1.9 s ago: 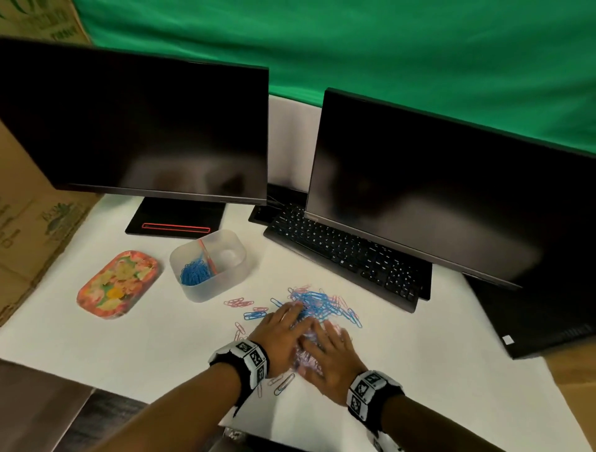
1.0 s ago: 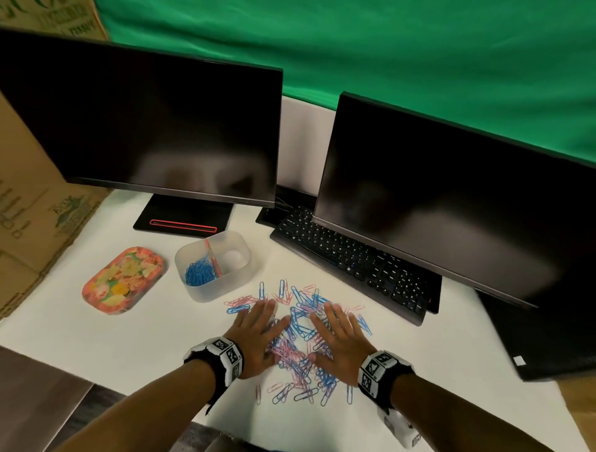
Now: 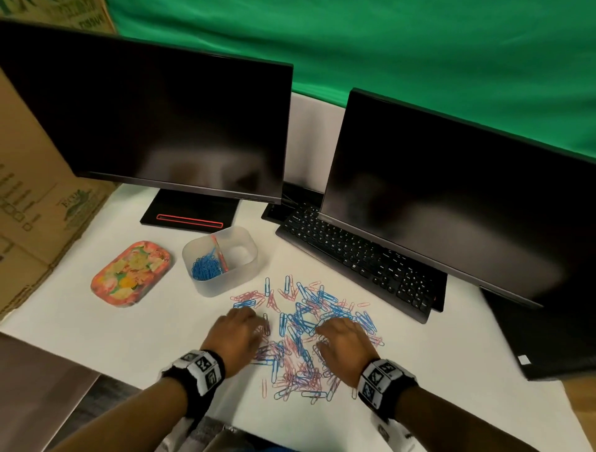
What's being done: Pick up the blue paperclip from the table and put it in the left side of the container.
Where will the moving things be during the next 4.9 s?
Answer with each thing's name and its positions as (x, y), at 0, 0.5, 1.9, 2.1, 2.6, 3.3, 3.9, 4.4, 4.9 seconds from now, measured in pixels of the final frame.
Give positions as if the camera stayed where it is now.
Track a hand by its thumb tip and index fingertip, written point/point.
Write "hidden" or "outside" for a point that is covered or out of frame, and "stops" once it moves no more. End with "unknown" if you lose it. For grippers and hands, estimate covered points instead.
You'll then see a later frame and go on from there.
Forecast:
left hand: (262, 337)/(268, 321) (241, 326)/(243, 327) (258, 312)/(271, 316) (281, 323)/(282, 326) (296, 338)/(297, 338) (292, 326)/(294, 328) (294, 307)/(296, 307) (303, 310)/(300, 315) (319, 318)/(317, 318)
right hand: (318, 343)/(314, 327) (284, 323)/(278, 313) (336, 372)/(322, 351) (352, 365)/(342, 351) (331, 344)/(322, 333) (320, 318)/(315, 322) (335, 310)/(326, 303) (328, 332)/(326, 336) (351, 337)/(348, 338)

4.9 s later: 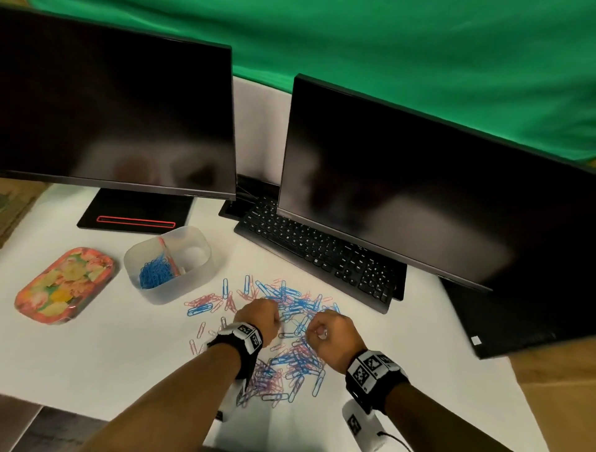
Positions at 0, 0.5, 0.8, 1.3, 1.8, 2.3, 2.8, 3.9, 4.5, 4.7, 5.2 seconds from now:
bunch of blue paperclips: (240, 317) (238, 317) (197, 293) (140, 270) hidden hidden hidden hidden hidden hidden hidden
left hand: (280, 317)/(278, 318) (250, 307)/(259, 300) (192, 268)/(211, 272) (126, 236)/(139, 249) (173, 291)/(181, 293) (179, 341)/(199, 327) (186, 325)/(189, 319) (190, 322)/(197, 316) (170, 312)/(178, 312) (179, 314)/(180, 314) (186, 326)/(184, 329)
right hand: (311, 335)/(309, 337) (288, 320)/(286, 322) (235, 287)/(230, 287) (149, 259)/(148, 261) (230, 280)/(221, 284) (244, 307)/(235, 305) (236, 285)/(219, 280) (249, 289)/(238, 287) (271, 286)/(264, 282) (259, 281)/(257, 285) (243, 288)/(243, 283)

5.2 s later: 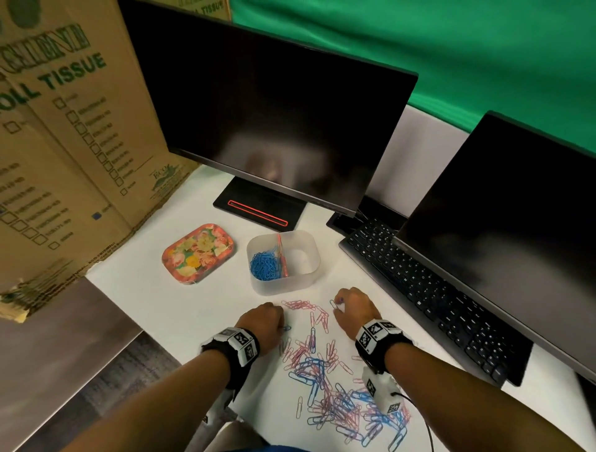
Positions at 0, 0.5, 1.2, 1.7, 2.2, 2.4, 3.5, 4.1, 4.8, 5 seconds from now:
bunch of blue paperclips: hidden hidden hidden hidden hidden hidden (308, 335) (299, 317) (296, 328) (296, 331)
left hand: (281, 324)/(279, 326) (287, 314)/(294, 310) (263, 249)/(268, 248) (266, 253)/(273, 249) (298, 365)/(307, 362) (290, 350)/(297, 348) (298, 340)/(308, 335) (293, 313)/(300, 314) (301, 358)/(300, 360) (295, 360)/(297, 362)
right hand: (337, 305)/(337, 300) (342, 309)/(334, 299) (294, 259)/(291, 262) (297, 256)/(291, 257) (331, 383)/(319, 373) (333, 385)/(325, 370) (350, 361)/(340, 356) (343, 354)/(344, 354) (340, 367)/(335, 362) (351, 364)/(344, 356)

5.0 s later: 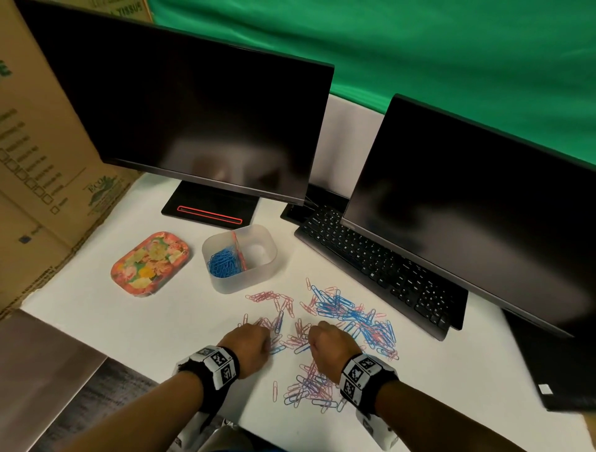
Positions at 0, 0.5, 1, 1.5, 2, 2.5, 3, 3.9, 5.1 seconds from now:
bunch of blue paperclips: (261, 320) (260, 328) (224, 285) (221, 261) hidden hidden hidden hidden hidden
bunch of blue paperclips: hidden hidden (270, 283) (233, 251) hidden hidden hidden hidden hidden
left hand: (265, 348)/(268, 350) (267, 335)/(263, 336) (233, 273)/(241, 267) (220, 240)/(224, 243) (240, 253)/(248, 250) (288, 344)/(294, 346) (288, 420)/(317, 400) (322, 384)/(320, 383) (302, 361)/(294, 360)
right hand: (318, 340)/(312, 335) (306, 348)/(292, 341) (265, 273)/(261, 274) (228, 240)/(225, 239) (283, 263)/(275, 263) (360, 351)/(352, 351) (351, 447)/(344, 411) (347, 400)/(345, 397) (373, 399)/(370, 397)

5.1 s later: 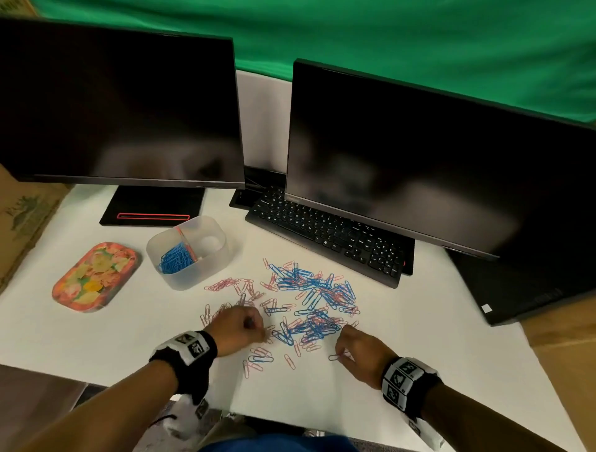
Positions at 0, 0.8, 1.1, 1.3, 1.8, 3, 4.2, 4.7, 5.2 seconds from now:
bunch of blue paperclips: hidden (257, 330) (237, 296) (209, 281) (173, 251) hidden hidden hidden hidden
bunch of blue paperclips: hidden hidden (307, 301) (266, 281) (180, 238) hidden hidden hidden hidden
left hand: (265, 334)/(257, 335) (254, 336)/(266, 332) (236, 301)/(243, 296) (209, 279)/(216, 275) (154, 222)/(165, 236) (251, 328)/(252, 323) (246, 294)/(252, 288) (259, 285)/(262, 281) (233, 274)/(239, 268)
right hand: (338, 353)/(337, 352) (334, 333)/(334, 335) (297, 293)/(288, 287) (260, 272)/(253, 269) (170, 229)/(168, 229) (289, 306)/(286, 310) (290, 308)/(286, 301) (263, 296)/(262, 300) (280, 284)/(277, 289)

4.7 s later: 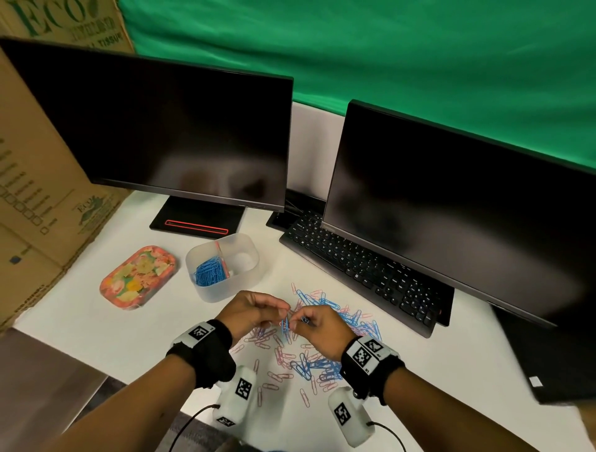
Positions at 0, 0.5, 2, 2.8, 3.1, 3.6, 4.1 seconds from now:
bunch of blue paperclips: hidden hidden (316, 352) (312, 321) (276, 293) (211, 262) hidden
left hand: (284, 313)/(288, 309) (261, 297)/(267, 292) (248, 311)/(246, 314) (262, 314)/(265, 316) (241, 295)/(251, 287) (199, 258)/(204, 257) (237, 263)/(245, 260)
right hand: (287, 324)/(286, 328) (305, 314)/(302, 318) (308, 354)/(308, 356) (314, 326)/(310, 321) (278, 298)/(274, 293) (216, 259)/(218, 263) (297, 272)/(289, 271)

